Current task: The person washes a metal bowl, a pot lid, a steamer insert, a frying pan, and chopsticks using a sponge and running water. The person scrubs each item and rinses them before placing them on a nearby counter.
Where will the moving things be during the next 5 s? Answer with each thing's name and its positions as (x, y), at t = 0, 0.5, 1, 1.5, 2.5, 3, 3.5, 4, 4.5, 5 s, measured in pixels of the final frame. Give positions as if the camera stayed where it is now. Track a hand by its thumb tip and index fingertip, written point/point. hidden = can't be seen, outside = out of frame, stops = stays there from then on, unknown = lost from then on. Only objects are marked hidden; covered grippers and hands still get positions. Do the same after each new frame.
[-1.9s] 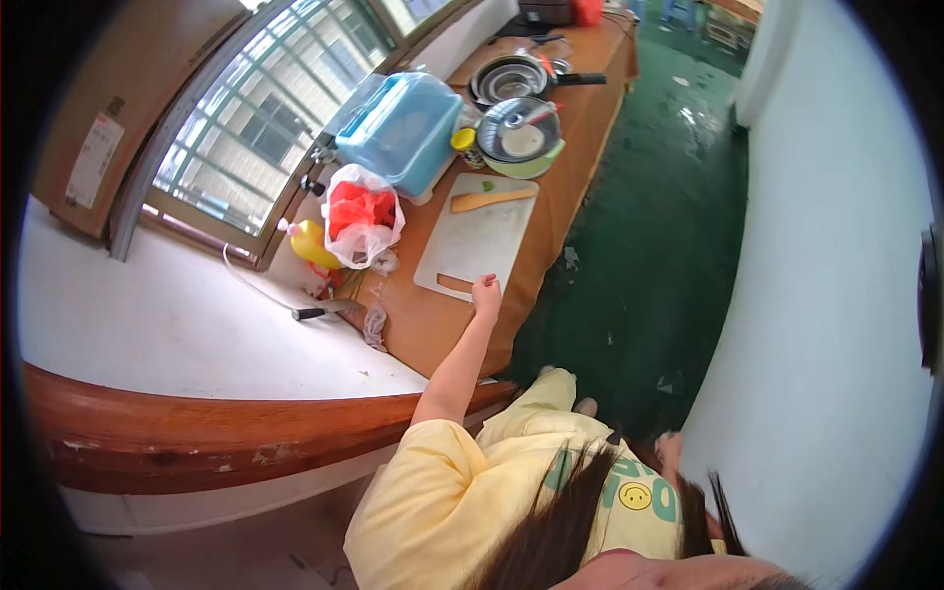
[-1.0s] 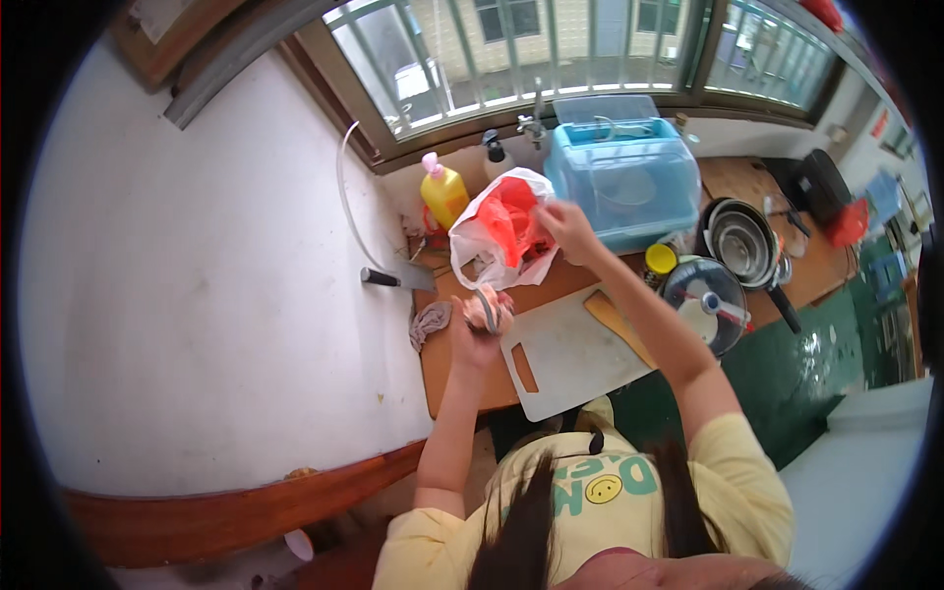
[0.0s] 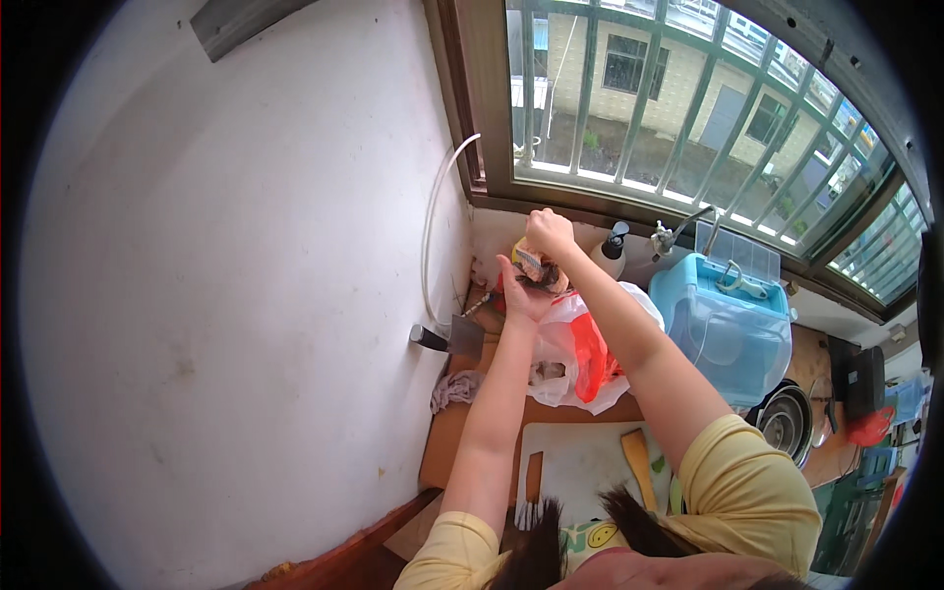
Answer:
pink and grey striped dishcloth: (538, 267) (539, 263) (539, 268) (538, 271) (579, 388) (703, 460) (744, 450) (772, 441) (757, 450) (787, 452)
shallow steel bowl: (800, 452) (800, 452) (800, 452) (800, 452) (800, 452) (800, 452) (800, 452) (800, 452) (822, 447) (839, 430)
pair of orange chopsticks: (803, 449) (803, 449) (803, 449) (803, 449) (803, 449) (803, 449) (803, 449) (803, 449) (814, 454) (840, 450)
left hand: (503, 255)/(537, 241) (516, 256)/(536, 243) (519, 262)/(540, 248) (516, 265)/(538, 251) (586, 380)/(576, 358) (705, 468)/(708, 441) (789, 440)/(786, 432) (782, 415)/(774, 426) (767, 421)/(762, 430) (808, 423)/(798, 426)
right hand: (530, 221)/(539, 224) (531, 213)/(543, 225) (532, 209)/(542, 220) (531, 212)/(542, 223) (615, 378)/(588, 362) (718, 459)/(708, 439) (793, 439)/(792, 425) (779, 461)/(774, 463) (806, 463)/(801, 467) (821, 426)/(818, 433)

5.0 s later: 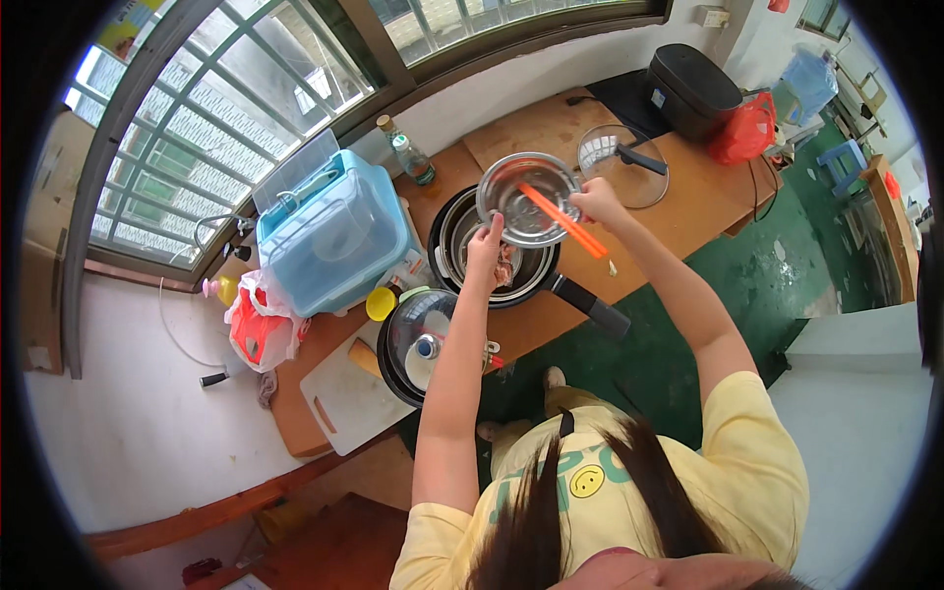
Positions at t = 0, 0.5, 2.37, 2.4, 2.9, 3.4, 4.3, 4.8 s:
pink and grey striped dishcloth: (503, 267) (447, 312) outside outside (286, 579) (268, 565) (285, 553) (266, 547)
shallow steel bowl: (529, 199) (453, 251) (301, 587) (300, 588) (247, 564) (232, 556) (242, 545) (229, 544)
pair of orange chopsticks: (562, 220) (475, 271) outside outside (264, 574) (244, 565) (247, 550) (233, 548)
black frying pan with nested steamer insert: (494, 251) (502, 242) (346, 507) (343, 512) (308, 532) (281, 512) (249, 489) (251, 511)
deep metal bowl: (491, 260) (504, 248) (350, 513) (348, 516) (314, 537) (285, 517) (253, 492) (254, 514)
left hand: (502, 220)/(503, 228) (440, 281)/(442, 280) outside outside (269, 573)/(273, 569) (256, 559)/(260, 558) (275, 550)/(279, 548) (259, 546)/(263, 544)
right hand: (572, 196)/(577, 206) (558, 301)/(566, 298) (402, 532)/(400, 521) (397, 534)/(395, 524) (334, 537)/(334, 531) (304, 526)/(304, 520) (260, 492)/(261, 487) (250, 503)/(252, 498)

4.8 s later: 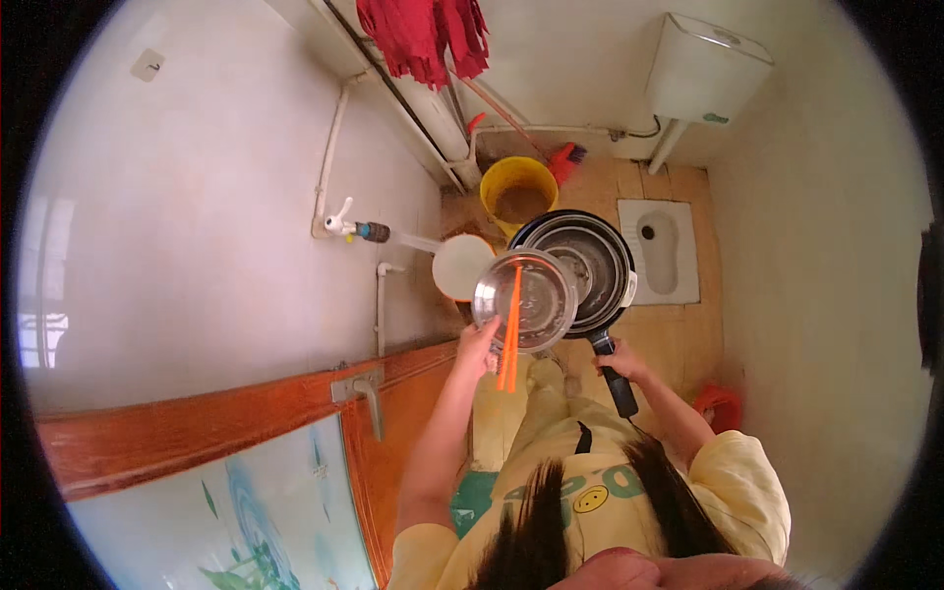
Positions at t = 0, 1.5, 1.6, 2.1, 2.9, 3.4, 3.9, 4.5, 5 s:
pink and grey striped dishcloth: (494, 351) (504, 274) (492, 290) (497, 316) (510, 339) (552, 356) (563, 357) (545, 357) (551, 364)
shallow steel bowl: (525, 299) (509, 207) (510, 212) (520, 210) (512, 208) (499, 209) stops
pair of orange chopsticks: (512, 327) (509, 226) (513, 235) (523, 234) (514, 231) (506, 233) (508, 248) (514, 245) (506, 251)
black frying pan with nested steamer insert: (572, 273) (515, 213) (514, 213) (524, 211) (517, 208) (505, 209) stops
white bowl with orange rim: (463, 267) (463, 267) (463, 267) (461, 288) (478, 301) (523, 313) (540, 311) (528, 308) (527, 317)
left hand: (497, 322)/(499, 323) (480, 245)/(475, 252) (468, 276)/(466, 281) (479, 308)/(480, 307) (493, 328)/(489, 327) (536, 345)/(533, 343) (550, 344)/(546, 340) (534, 342)/(531, 338) (538, 350)/(533, 347)
right hand: (596, 360)/(600, 355) (581, 253)/(578, 246) (579, 252)/(576, 245) (583, 250)/(580, 243) (575, 247)/(573, 241) (571, 244)/(571, 240) (567, 245)/(565, 240) (541, 253)/(532, 237) (505, 266)/(497, 263)

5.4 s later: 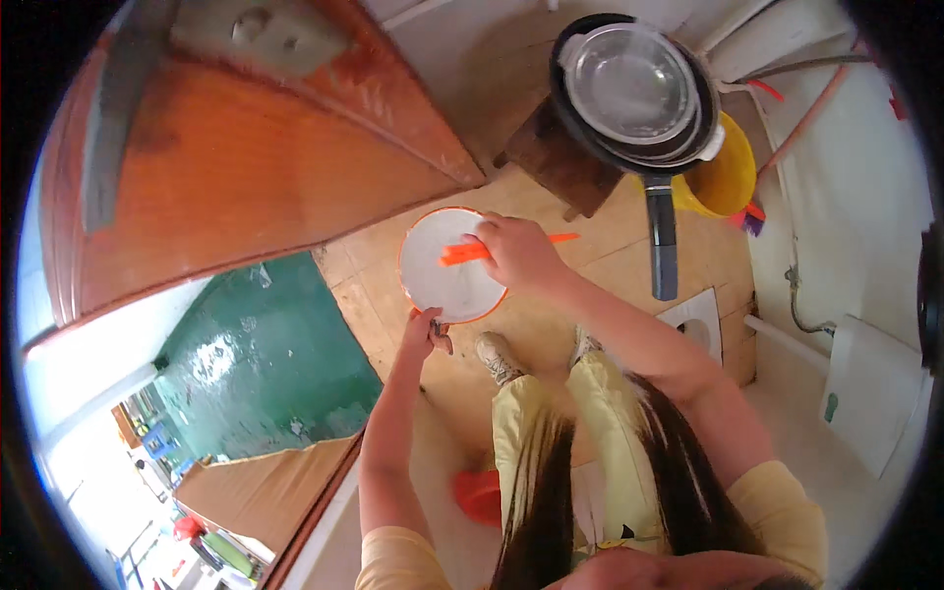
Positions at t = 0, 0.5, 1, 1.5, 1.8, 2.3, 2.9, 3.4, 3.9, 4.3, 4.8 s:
pink and grey striped dishcloth: (440, 335) (461, 327) (465, 301) (459, 294) (467, 225) (557, 45) (601, 31) (575, 53) (579, 26) outside outside
shallow steel bowl: (628, 84) (628, 84) (628, 84) (628, 84) (628, 84) (628, 84) (628, 84) (583, 36) outside outside outside
pair of orange chopsticks: (504, 248) (480, 288) (473, 259) (454, 254) (460, 244) stops
white bowl with orange rim: (454, 265) (455, 277) (457, 255) (447, 238) stops
left hand: (439, 308)/(439, 303) (455, 308)/(454, 303) (459, 283)/(458, 279) (447, 284)/(448, 280) (462, 233)/(465, 218) (564, 27)/(577, 46) (502, 57)/(496, 48) (532, 63)/(526, 57) (559, 13)/(551, 14) outside/(567, 2) outside
right hand: (477, 246)/(483, 240) (483, 299)/(483, 292) (477, 265)/(472, 259) (457, 278)/(454, 257) (465, 229)/(467, 213) (559, 33)/(555, 46) (598, 38)/(601, 24) (575, 57)/(581, 45) (578, 23)/(582, 15) outside outside

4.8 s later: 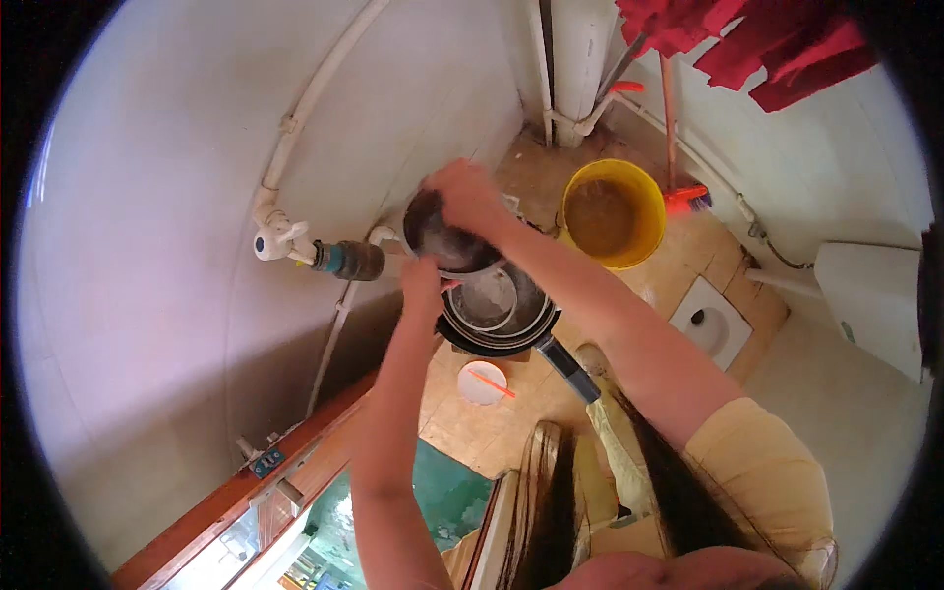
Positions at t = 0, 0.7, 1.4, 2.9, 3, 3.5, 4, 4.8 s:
pink and grey striped dishcloth: (440, 204) (460, 250) (446, 274) hidden hidden hidden (495, 234) (432, 251)
shallow steel bowl: (454, 229) (430, 211) (429, 250) (432, 261) (456, 250) (444, 256) (437, 228) (413, 251)
left hand: (436, 254)/(442, 252) (448, 245)/(428, 238) (422, 272)/(413, 263) (446, 286)/(449, 275) (467, 278)/(476, 266) (476, 265)/(480, 275) (437, 264)/(423, 253) (403, 264)/(399, 255)
right hand: (446, 202)/(442, 185) (452, 241)/(453, 227) (457, 278)/(440, 263) (408, 245)/(405, 225) (426, 192)/(435, 202) (416, 221)/(423, 212) (490, 216)/(486, 209) (441, 256)/(438, 241)

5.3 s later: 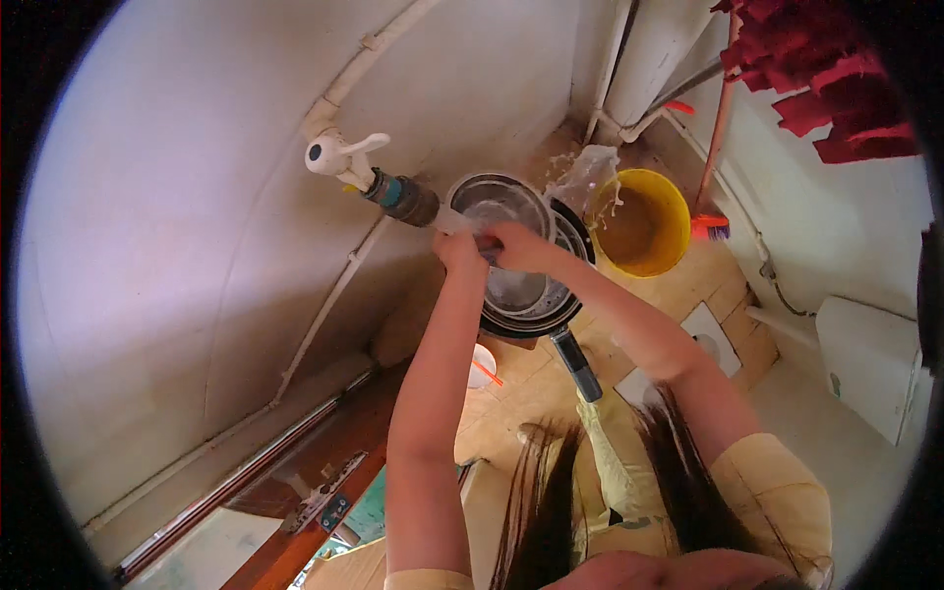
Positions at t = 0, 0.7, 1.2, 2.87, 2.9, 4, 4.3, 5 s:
pink and grey striped dishcloth: (488, 248) (492, 261) (521, 246) (535, 242) (534, 241) (550, 229) (543, 236) (519, 262)
shallow steel bowl: (500, 220) (486, 205) (507, 198) (472, 370) (469, 369) (520, 344) stops
deep metal bowl: (515, 283) (515, 283) (515, 283) (515, 283) (515, 283) (515, 283) (515, 283) (529, 266)
wooden door with painted glass panel: (273, 531) (273, 531) (273, 531) (283, 454) (284, 449) (300, 361) stops
left hand: (459, 213)/(458, 209) (445, 227)/(440, 212) (490, 210)/(498, 186) (447, 375)/(444, 362) (446, 374)/(442, 360) (490, 356)/(481, 353) (502, 277)/(485, 266) (494, 257)/(491, 256)
right hand: (494, 255)/(485, 234) (503, 263)/(490, 245) (528, 246)/(525, 223) (536, 250)/(544, 233) (537, 250)/(544, 232) (550, 239)/(541, 219) (545, 246)/(536, 235) (520, 268)/(517, 261)

